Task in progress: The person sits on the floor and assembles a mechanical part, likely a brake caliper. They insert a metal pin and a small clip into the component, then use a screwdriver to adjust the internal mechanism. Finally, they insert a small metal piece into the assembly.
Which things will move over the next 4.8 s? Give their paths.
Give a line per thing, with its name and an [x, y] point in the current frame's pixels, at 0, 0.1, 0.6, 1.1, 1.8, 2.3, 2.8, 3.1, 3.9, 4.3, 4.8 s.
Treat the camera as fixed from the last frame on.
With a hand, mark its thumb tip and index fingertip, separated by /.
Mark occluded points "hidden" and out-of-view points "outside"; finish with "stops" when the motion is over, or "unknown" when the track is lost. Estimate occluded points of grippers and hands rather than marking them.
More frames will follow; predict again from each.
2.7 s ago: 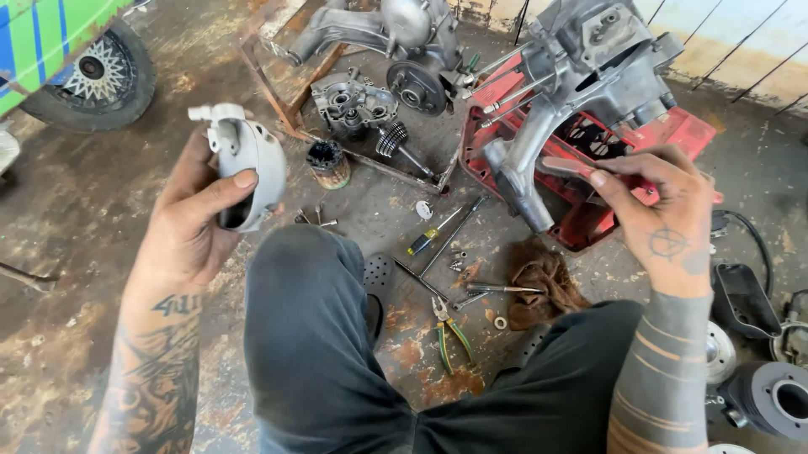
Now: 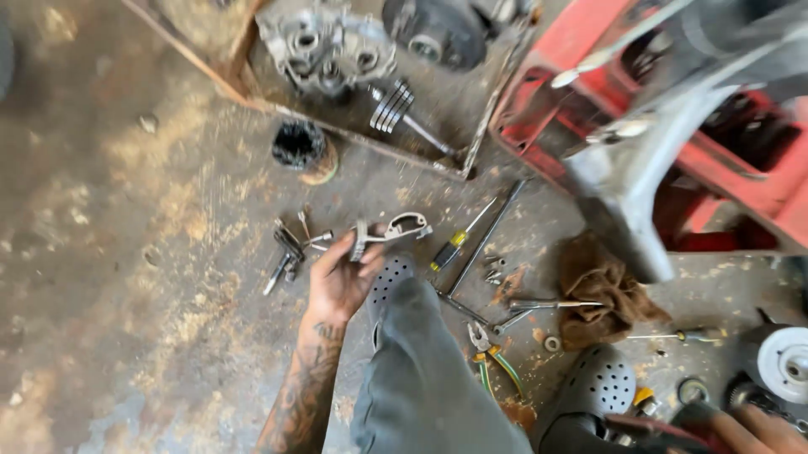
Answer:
red-handled brush: hidden [681, 421] outside hidden hidden outside outside [729, 436] [546, 282] stops
notched metal disc with shaft: [361, 240] [353, 240] [347, 410] [768, 431] outside [771, 439] [200, 319] [186, 239] [381, 280] [399, 253] [367, 241]
small dark spring clip: hidden hidden hidden hidden hidden hidden hidden hidden [522, 316] [523, 315] [506, 312]
left hand: [352, 237]/[363, 226] [345, 252]/[364, 225] outside/[371, 359] [762, 425]/[769, 399] outside/[801, 426] [763, 442]/[783, 409] [284, 332]/[203, 259] [213, 252]/[214, 210] [394, 303]/[394, 267] [388, 253]/[401, 240] [356, 242]/[366, 228]

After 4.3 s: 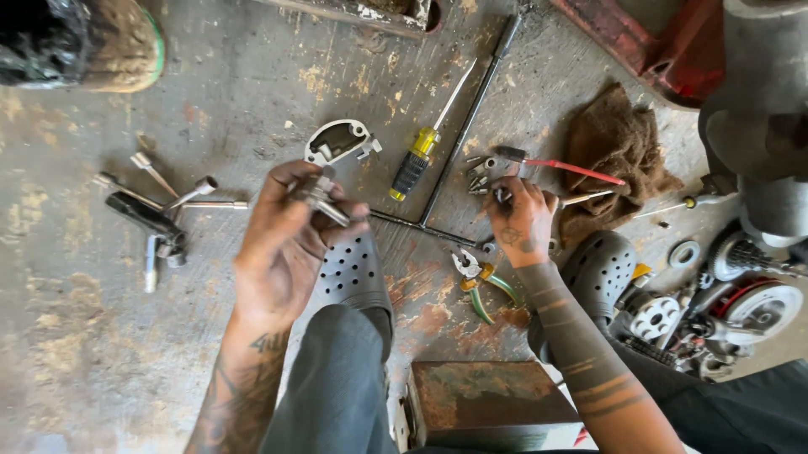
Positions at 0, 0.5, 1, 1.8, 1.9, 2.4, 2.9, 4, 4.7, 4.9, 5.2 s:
notched metal disc with shaft: [316, 195] [251, 177] [346, 220] [230, 186] [226, 191] [264, 187] [277, 184] [271, 189] [312, 176] [286, 178] [341, 199]
small metal lever arm: [480, 175] [480, 175] [480, 175] [480, 175] [480, 175] [480, 175] [480, 175] [480, 175] [477, 190] [481, 192] [491, 211]
small dark spring clip: [502, 195] [495, 219] [456, 267] [473, 222] [461, 230] [479, 222] [463, 222] stops
left hand: [295, 209]/[310, 167] [229, 189]/[240, 152] [325, 245]/[338, 176] [220, 204]/[224, 145] [226, 208]/[218, 148] [267, 200]/[243, 147] [269, 195]/[254, 140] [251, 227]/[245, 140] [340, 218]/[287, 144] [321, 220]/[258, 148] [380, 238]/[333, 164]
right hand: [488, 197]/[493, 186] [493, 229]/[503, 203] [458, 287]/[470, 251] [469, 235]/[478, 210] [453, 240]/[460, 223] [466, 231]/[472, 219] [526, 220]/[531, 213] [479, 182]/[486, 175] [482, 190]/[486, 175] [485, 194]/[488, 176] [497, 203]/[503, 186]

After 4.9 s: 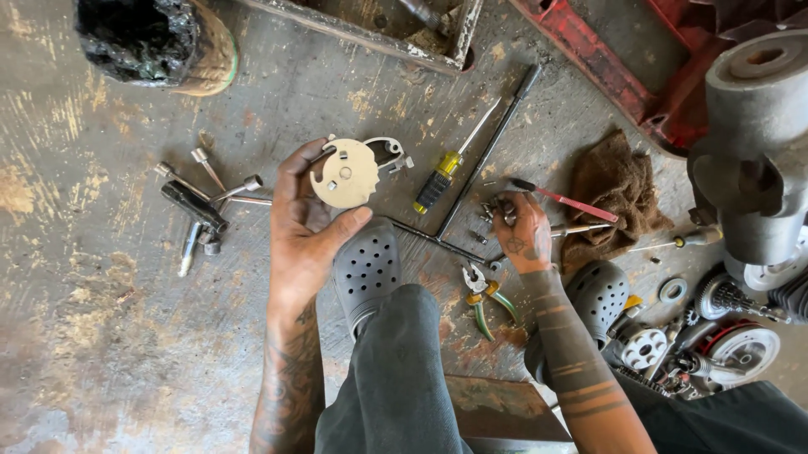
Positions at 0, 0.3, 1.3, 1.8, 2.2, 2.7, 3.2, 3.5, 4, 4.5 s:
cast aluminium selector housing: [386, 153] [386, 153] [386, 153] [385, 165] [412, 189] [423, 206] [421, 210] [420, 209] [425, 218] [421, 237]
notched metal disc with shaft: [345, 173] [391, 198] [459, 245] [470, 227] [467, 230] [469, 242] [452, 246] [450, 245] [454, 246] [459, 267]
small metal lever arm: [502, 209] [517, 226] hidden hidden hidden [478, 265] [456, 275] [453, 274] hidden hidden
left hand: [372, 215]/[323, 143] [420, 238]/[389, 166] [429, 253]/[475, 208] [381, 190]/[372, 144] [414, 219]/[404, 164] [402, 242]/[412, 174] [412, 253]/[414, 174] [420, 260]/[411, 175] [430, 274]/[409, 184] [436, 284]/[416, 187]
right hand: [496, 214]/[502, 198] [511, 222]/[518, 208] [470, 234]/[455, 227] [480, 233]/[455, 213] [463, 251]/[460, 206] [458, 263]/[492, 214] [441, 259]/[473, 221] [444, 256]/[470, 219] [444, 262]/[473, 221] [447, 289]/[488, 246]

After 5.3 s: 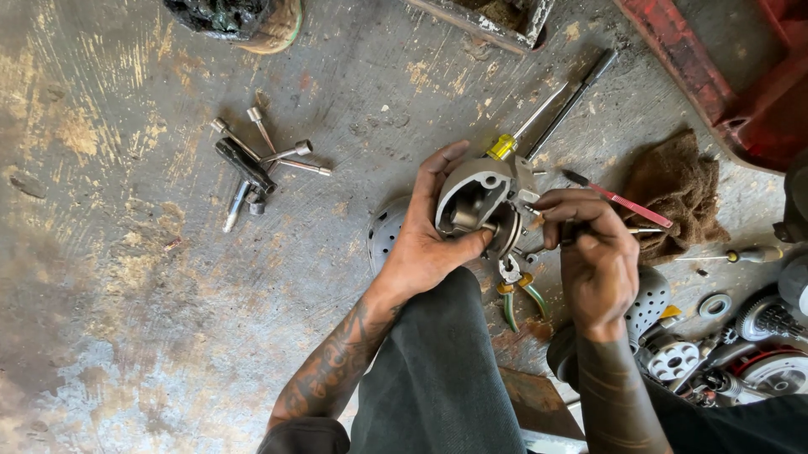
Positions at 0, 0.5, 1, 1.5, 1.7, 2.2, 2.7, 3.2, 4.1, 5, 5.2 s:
cast aluminium selector housing: [484, 195] [477, 192] [488, 198] [486, 197] [486, 197] [490, 200] [493, 205] [492, 206] [495, 200] [541, 201] [540, 205]
notched metal disc with shaft: [502, 233] [494, 227] hidden hidden hidden hidden hidden [510, 250] [515, 243] [549, 253] [546, 255]
small metal lever arm: [564, 230] [571, 228] [507, 251] [470, 224] [464, 229] [468, 233] [461, 236] [456, 230] [463, 219] [503, 229] [504, 228]
left hand: [490, 235]/[460, 142] [474, 235]/[460, 147] [478, 244]/[473, 149] [481, 246]/[477, 154] [475, 245]/[483, 162] [485, 250]/[490, 166] [492, 267]/[494, 170] [497, 259]/[486, 156] [503, 246]/[470, 144] [491, 258]/[494, 226] [490, 261]/[491, 234]
right hand: [576, 241]/[549, 209] [575, 233]/[587, 196] [513, 270]/[535, 235] [496, 243]/[485, 229] [490, 260]/[475, 239] [478, 246]/[455, 246] [496, 276]/[475, 276] [471, 291]/[563, 190] [481, 259]/[538, 219] [504, 274]/[581, 234] [504, 276]/[580, 236]

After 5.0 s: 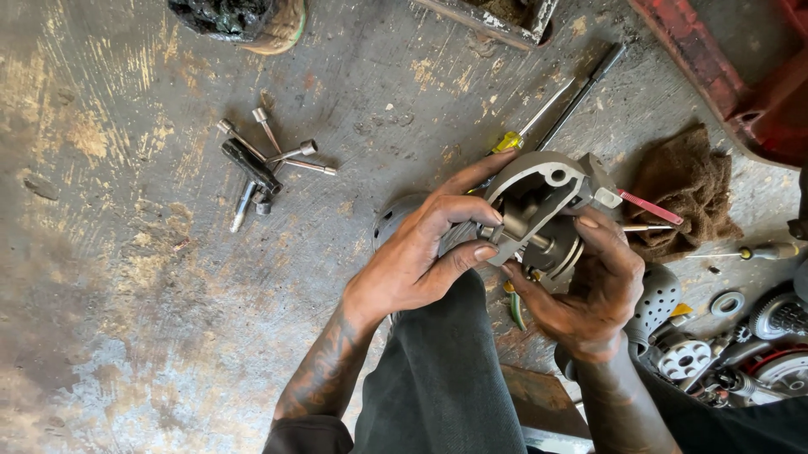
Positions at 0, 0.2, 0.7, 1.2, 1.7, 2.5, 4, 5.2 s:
cast aluminium selector housing: [543, 195] [542, 199] [537, 196] [544, 198] [532, 194] [512, 196] [512, 212] [525, 200]
notched metal disc with shaft: [555, 248] [552, 250] [553, 247] [562, 246] [548, 239] [531, 245] [530, 248] [538, 237]
small metal lever arm: [505, 224] [506, 223] [507, 223] [513, 224] [503, 217] [499, 220] [484, 231] [508, 219]
left hand: [493, 254]/[495, 221] [493, 257]/[493, 230] [487, 252]/[492, 222] [499, 251]/[501, 221] [501, 245]/[487, 217] [499, 250]/[476, 231] [487, 260]/[479, 247] [504, 251]/[509, 231]
right hand: [509, 270]/[588, 229] [509, 272]/[586, 230] [511, 271]/[586, 228] [514, 275]/[593, 225] [507, 272]/[577, 219] [496, 279]/[554, 215] [487, 293]/[553, 219] [495, 284]/[557, 208]

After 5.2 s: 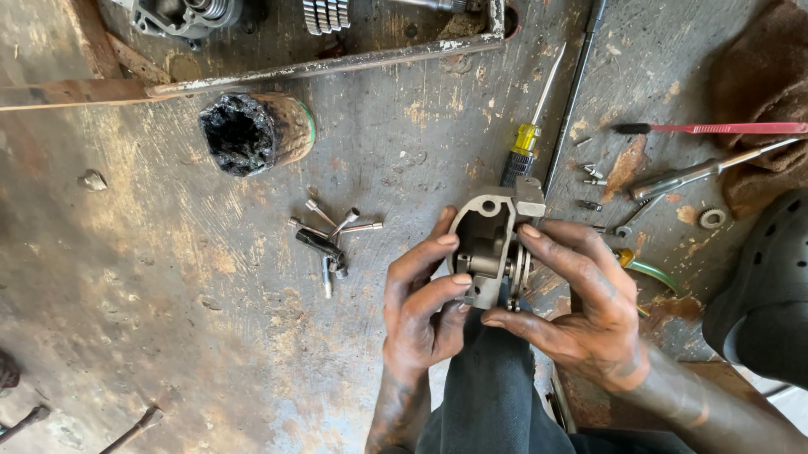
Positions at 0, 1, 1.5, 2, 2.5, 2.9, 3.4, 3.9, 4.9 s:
cast aluminium selector housing: [490, 237] [467, 234] [452, 235] [457, 236] [484, 244] [475, 256] [470, 260] stops
notched metal disc with shaft: [518, 270] [493, 257] [473, 267] [482, 275] [513, 281] [502, 299] [493, 303] [488, 305] [496, 301]
small metal lever arm: [470, 265] [442, 269] [422, 274] [423, 288] [437, 306] [429, 318] [422, 319] [423, 317] [429, 313]
left hand: [477, 296]/[468, 279] [471, 284]/[428, 204] [425, 307]/[415, 210] [427, 329]/[413, 209] [460, 350]/[415, 225] [451, 362]/[406, 236] [441, 359]/[409, 231] [441, 359]/[412, 230] [442, 352]/[422, 226]
right hand: [486, 326]/[526, 237] [493, 299]/[520, 225] [507, 276]/[500, 256] [497, 310]/[506, 235] [530, 326]/[551, 251] [520, 334]/[538, 267] [507, 333]/[531, 272] [501, 346]/[524, 272] [510, 338]/[537, 258]

